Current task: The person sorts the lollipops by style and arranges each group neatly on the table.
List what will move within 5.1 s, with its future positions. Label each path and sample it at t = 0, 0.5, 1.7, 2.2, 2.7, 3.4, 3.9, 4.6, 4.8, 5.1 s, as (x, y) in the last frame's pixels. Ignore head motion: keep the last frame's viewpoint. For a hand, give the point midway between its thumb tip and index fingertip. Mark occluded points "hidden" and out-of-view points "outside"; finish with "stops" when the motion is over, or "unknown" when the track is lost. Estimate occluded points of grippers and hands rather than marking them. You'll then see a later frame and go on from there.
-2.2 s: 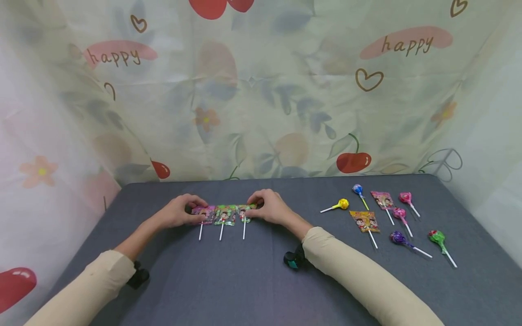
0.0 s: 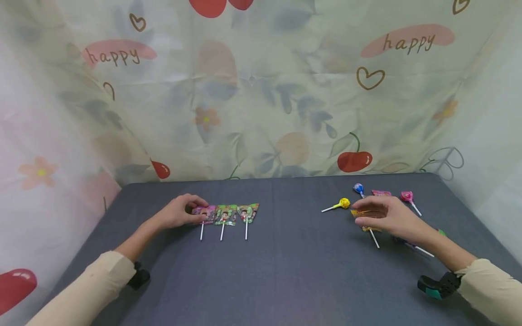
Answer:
flat lollipop in orange wrapper: (364, 222) (364, 222) (366, 223) (367, 224) (362, 222) (321, 214) (285, 214) (273, 215) stops
right hand: (352, 213) (367, 215) (359, 219) (360, 219) (358, 213) (320, 205) (286, 205) (274, 208) stops

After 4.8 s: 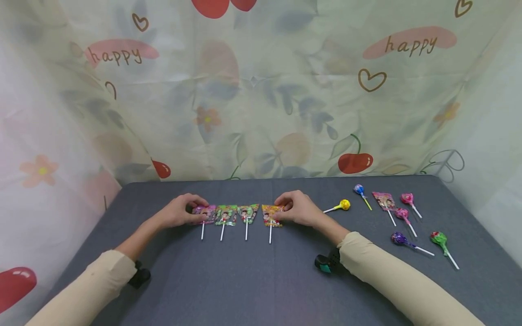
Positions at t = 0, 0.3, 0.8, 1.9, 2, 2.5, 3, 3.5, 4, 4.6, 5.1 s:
right hand: (273, 209) (273, 209) (273, 208) (349, 189) (359, 189) (380, 191) (383, 189) (382, 193) (380, 195) (377, 198) (377, 198)

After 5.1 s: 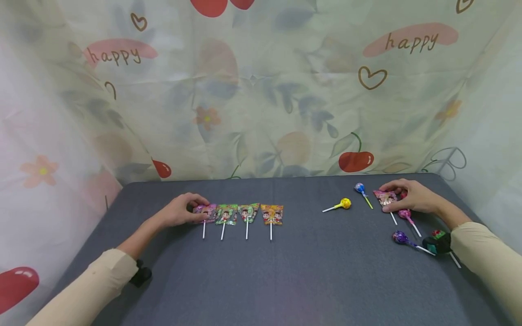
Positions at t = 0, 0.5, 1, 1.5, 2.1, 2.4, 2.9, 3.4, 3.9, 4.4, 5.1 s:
flat lollipop in pink wrapper: (387, 200) (388, 197) (397, 180) (383, 180) (336, 201) (318, 208) (301, 217) (297, 218) stops
right hand: (378, 197) (380, 193) (391, 176) (377, 172) (332, 192) (315, 200) (299, 208) (295, 208) stops

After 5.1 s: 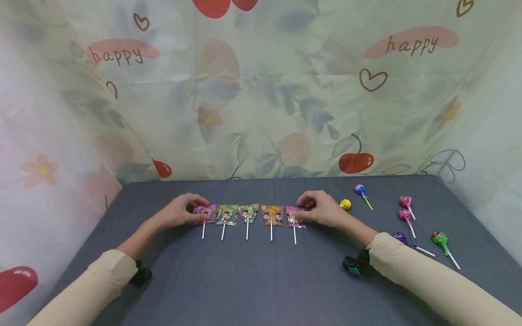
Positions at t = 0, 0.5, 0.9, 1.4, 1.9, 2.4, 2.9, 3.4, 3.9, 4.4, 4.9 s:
round yellow lollipop: (345, 205) (345, 205) (345, 205) (343, 206) (339, 201) (309, 199) (270, 215) (235, 235) (208, 247) (197, 257) (193, 260)
right hand: (295, 208) (317, 197) (339, 196) (339, 203) (333, 200) (305, 197) (269, 212) (234, 231) (210, 241) (200, 252) (196, 254)

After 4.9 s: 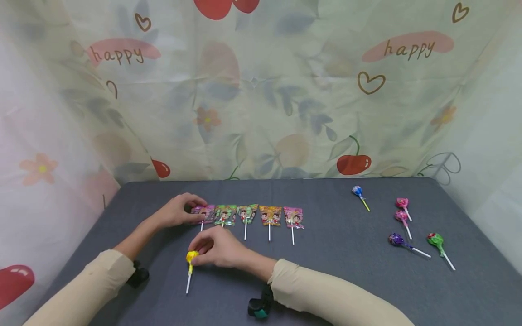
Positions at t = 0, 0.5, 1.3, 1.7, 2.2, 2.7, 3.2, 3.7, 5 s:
left hand: (208, 210) (209, 210) (208, 209) (201, 204) (189, 231) (193, 243) (193, 250) stops
right hand: (194, 253) (195, 253) (194, 253) (197, 251) (228, 235) (281, 225) (325, 223) (366, 220) (390, 234)

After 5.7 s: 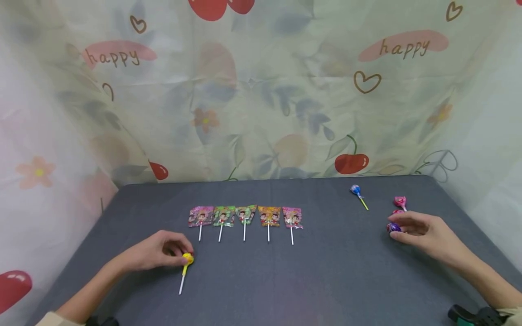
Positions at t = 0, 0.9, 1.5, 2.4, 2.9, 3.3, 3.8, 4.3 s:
round purple lollipop: (394, 228) (347, 229) (317, 235) (258, 251) (228, 266) (210, 263) (201, 263) (200, 262)
right hand: (385, 224) (341, 224) (312, 231) (257, 246) (228, 259) (211, 257) (202, 258) (202, 256)

